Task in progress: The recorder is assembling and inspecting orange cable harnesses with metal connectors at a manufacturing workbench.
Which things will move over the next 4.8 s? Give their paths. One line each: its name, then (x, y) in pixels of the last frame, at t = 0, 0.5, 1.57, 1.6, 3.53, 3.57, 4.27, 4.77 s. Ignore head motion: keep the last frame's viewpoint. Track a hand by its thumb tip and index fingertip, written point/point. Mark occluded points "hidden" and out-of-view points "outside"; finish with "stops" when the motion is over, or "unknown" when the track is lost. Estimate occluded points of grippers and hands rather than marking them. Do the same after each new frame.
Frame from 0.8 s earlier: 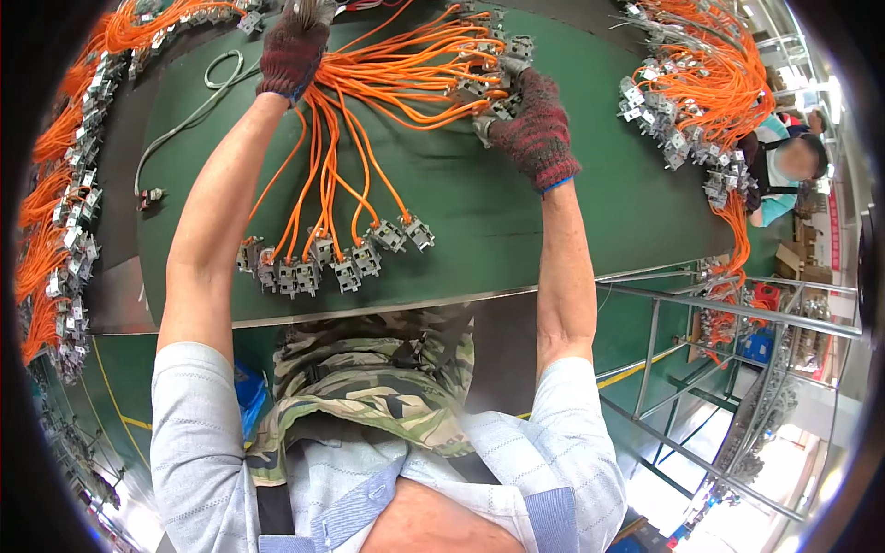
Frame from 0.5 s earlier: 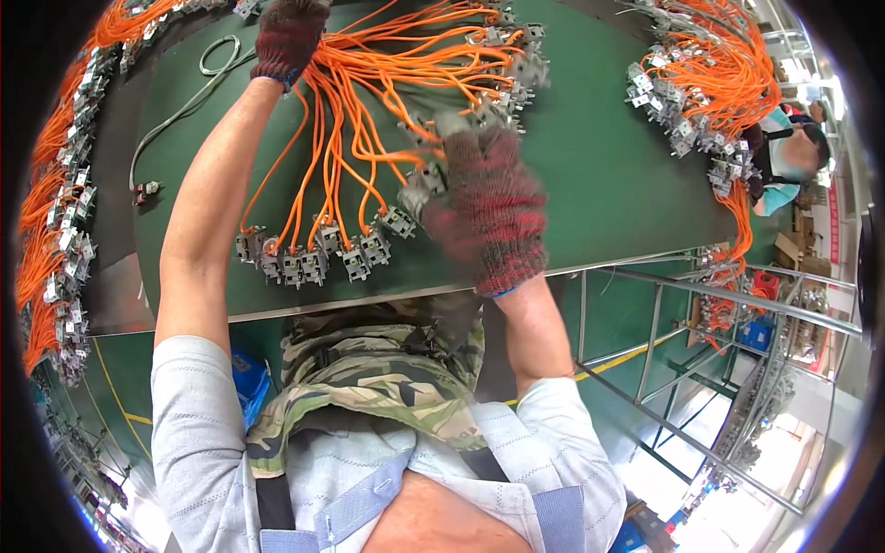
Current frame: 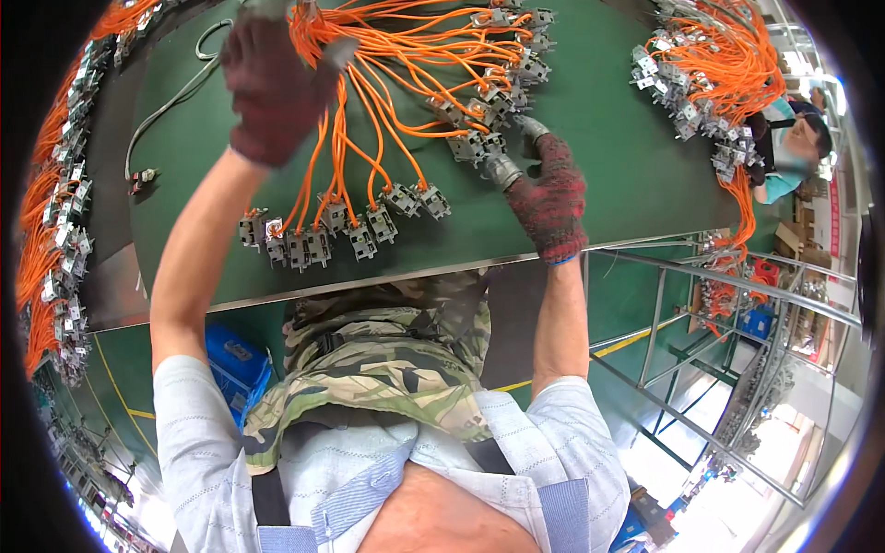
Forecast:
bundle of orange cables with metal connectors: (380, 94) (381, 81) (374, 71) (374, 68) (385, 104) (381, 103) (383, 101) (384, 92)
left hand: (345, 26)/outside (470, 115)/(472, 87) (460, 125)/(474, 101) (465, 123)/(476, 102) (462, 78)/(474, 50) (462, 79)/(471, 52) (471, 67)/(481, 43) (463, 96)/(471, 73)
right hand: (494, 164)/(522, 123) (446, 176)/(467, 135) (508, 120)/(520, 93) (509, 119)/(521, 89) (526, 80)/(547, 61) (525, 87)/(546, 68) (522, 114)/(526, 86) (529, 116)/(525, 94)

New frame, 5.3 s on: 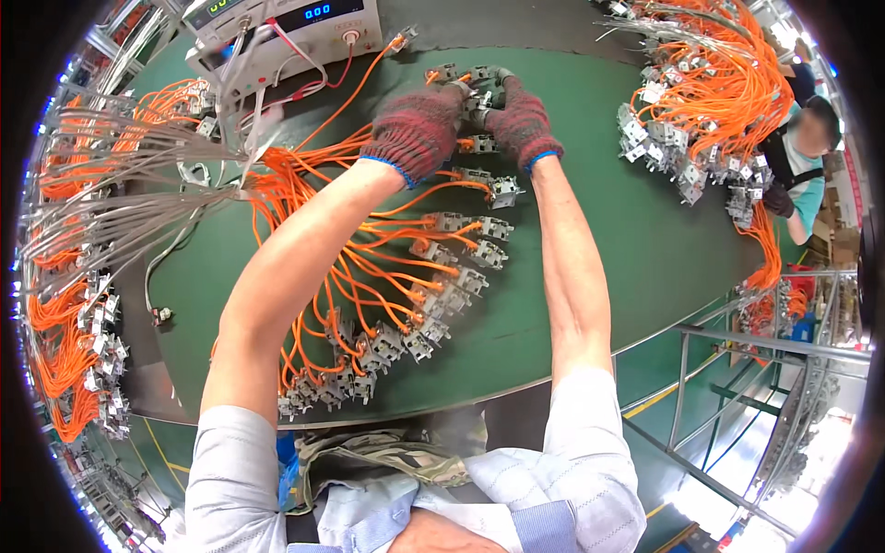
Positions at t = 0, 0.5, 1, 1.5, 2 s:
left hand: (453, 117)/(456, 101) (432, 107)/(445, 83) (445, 113)/(446, 84) (420, 85)/(419, 73) (468, 138)/(461, 121)
right hand: (466, 109)/(490, 79) (481, 121)/(518, 86) (495, 116)/(494, 88) (462, 123)/(472, 110) (480, 127)/(503, 116)

